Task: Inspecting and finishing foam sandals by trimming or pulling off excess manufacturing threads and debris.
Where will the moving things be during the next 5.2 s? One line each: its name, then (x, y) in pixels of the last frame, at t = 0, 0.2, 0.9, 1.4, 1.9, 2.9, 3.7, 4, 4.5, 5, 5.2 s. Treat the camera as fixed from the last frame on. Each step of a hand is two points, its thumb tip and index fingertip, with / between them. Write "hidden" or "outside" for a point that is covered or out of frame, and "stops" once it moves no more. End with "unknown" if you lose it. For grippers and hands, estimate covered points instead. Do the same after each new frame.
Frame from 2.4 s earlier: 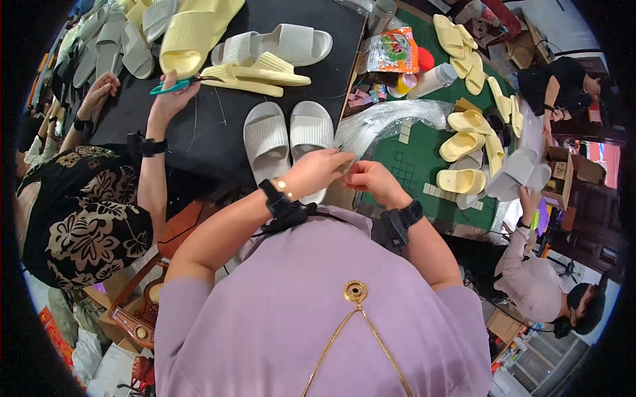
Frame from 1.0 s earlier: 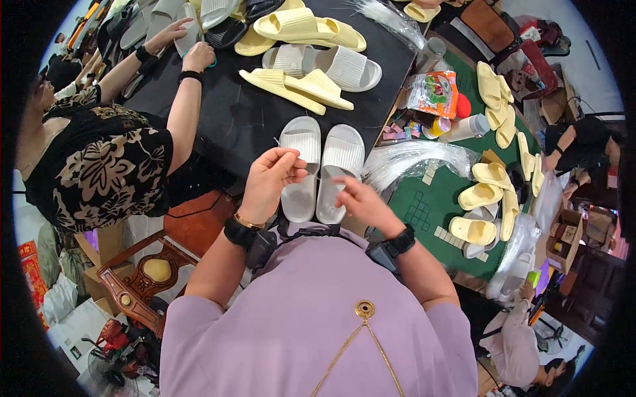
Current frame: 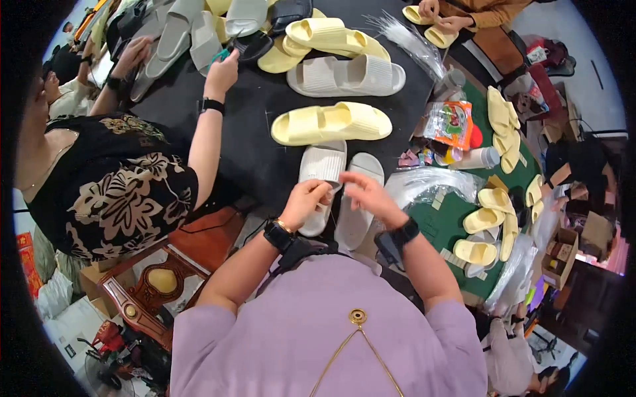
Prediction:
thin clear plastic tie: (333, 195) (332, 210) (338, 207) (330, 226) (346, 200) hidden hidden hidden hidden hidden hidden
left hand: (327, 186)/(331, 192) (326, 180)/(331, 185) (315, 167)/(319, 170) (312, 199)/(308, 197) (328, 191)/(327, 185) (311, 215)/(316, 212) (313, 225)/(312, 222) (312, 212)/(312, 210) (329, 194)/(334, 181) (351, 219)/(347, 211) (349, 222)/(343, 215)
right hand: (349, 182)/(343, 171) (351, 224)/(341, 216) (355, 236)/(354, 244) (364, 243)/(366, 242) (361, 214)/(363, 213) (358, 214)/(359, 200) (353, 215)/(359, 201) (353, 215)/(359, 200) stops

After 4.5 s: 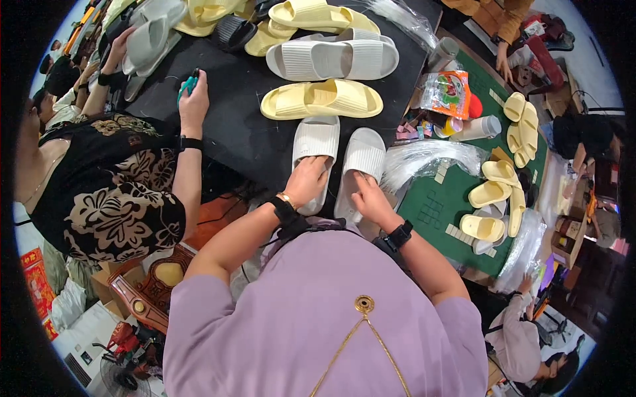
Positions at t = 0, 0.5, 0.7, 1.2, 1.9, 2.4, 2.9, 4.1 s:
thin clear plastic tie: hidden hidden hidden (349, 179) (365, 173) (359, 155) (336, 166) (333, 172)
left hand: (324, 171)/(328, 158) (348, 196)/(343, 188) (346, 198)/(339, 192) (340, 189)/(335, 188) (348, 183)/(343, 183) (348, 181)/(343, 179) (309, 174)/(296, 180) (301, 171)/(300, 168)
right hand: (354, 195)/(357, 173) (355, 191)/(359, 171) (355, 190)/(360, 173) (357, 190)/(360, 174) (380, 173)/(379, 167) (368, 136)/(374, 137) (368, 134)/(371, 136) (337, 131)/(336, 128)

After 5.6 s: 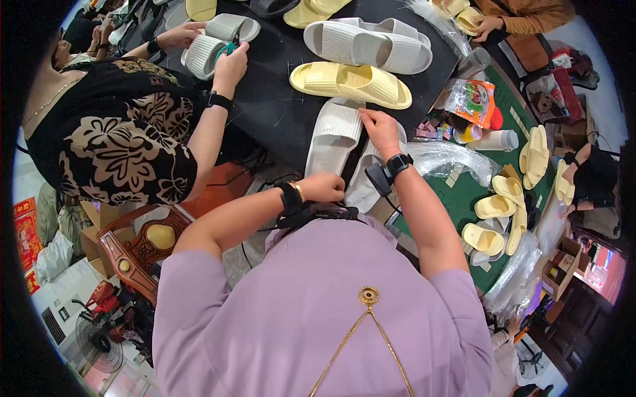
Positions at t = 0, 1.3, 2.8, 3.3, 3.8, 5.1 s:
light gray foam sandal: (333, 146) (326, 147) (318, 153) (319, 151) (320, 150) (338, 159)
left hand: (341, 196)/(338, 196) (334, 149)/(334, 146) (329, 151)/(327, 144) (334, 140)/(336, 133) (336, 135)/(341, 132) (355, 132)/(354, 128)
right hand: (361, 115)/(361, 111) (352, 124)/(354, 123) (349, 134)/(352, 134) (349, 135)/(353, 135) (343, 131)/(345, 137) (398, 123)/(390, 121)

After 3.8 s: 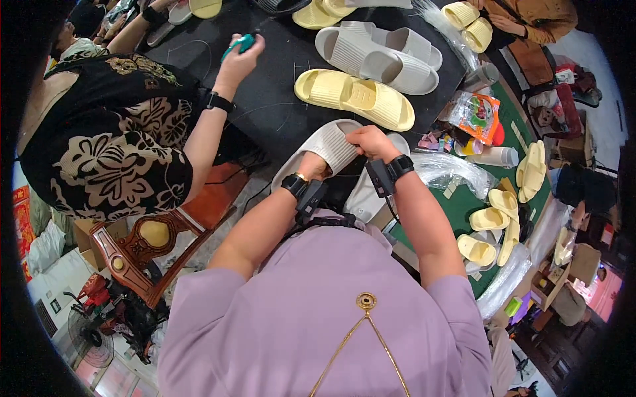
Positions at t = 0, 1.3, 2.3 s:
light gray foam sandal: (320, 157) (339, 168) (339, 168)
thin clear plastic tie: (347, 176) (359, 178) (375, 144)
left hand: (337, 142)/(342, 138) (357, 141)/(357, 136) (369, 145)/(369, 143)
right hand: (345, 137)/(347, 144) (403, 134)/(394, 132) (379, 142)/(376, 142)

